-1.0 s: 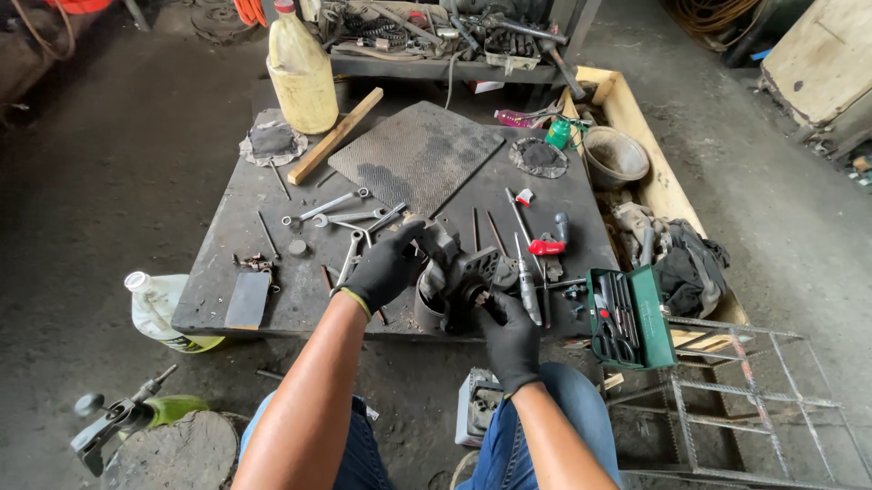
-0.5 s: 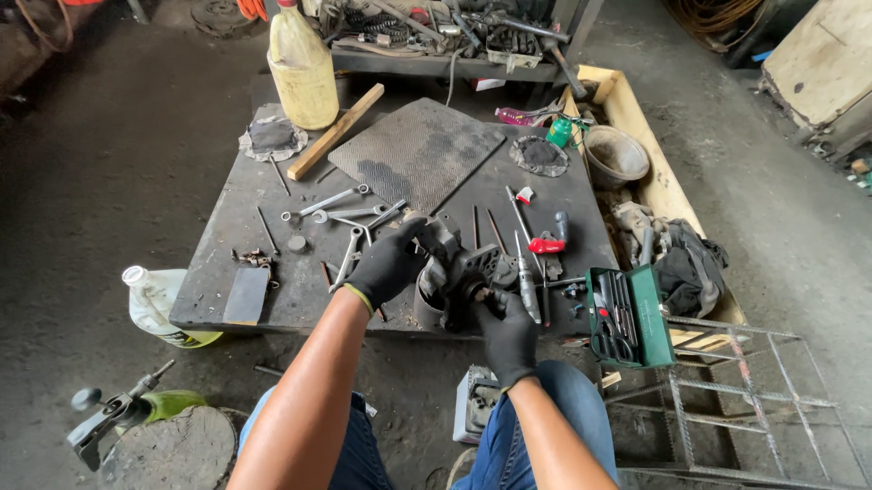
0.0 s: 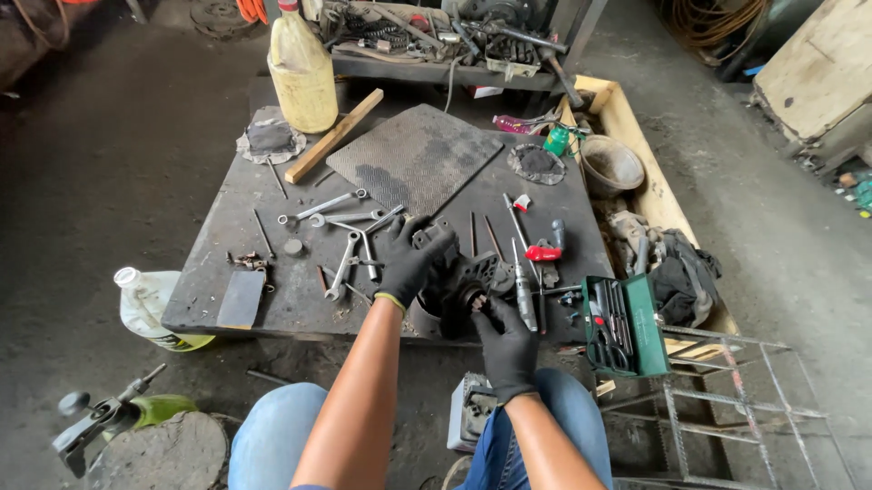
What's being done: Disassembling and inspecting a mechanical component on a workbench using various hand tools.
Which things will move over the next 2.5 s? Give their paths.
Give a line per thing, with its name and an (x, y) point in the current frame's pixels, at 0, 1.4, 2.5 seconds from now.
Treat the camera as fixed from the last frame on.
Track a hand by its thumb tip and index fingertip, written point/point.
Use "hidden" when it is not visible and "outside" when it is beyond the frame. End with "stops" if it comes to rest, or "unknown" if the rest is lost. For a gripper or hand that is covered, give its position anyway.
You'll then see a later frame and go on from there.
dark metal starter motor assembly: (456, 283) (441, 268) (446, 264)
left hand: (455, 235)/(430, 219) (440, 226)/(440, 242) (465, 226)/(437, 218)
right hand: (476, 312)/(489, 298) (483, 248)/(487, 260) (463, 275)/(467, 277)

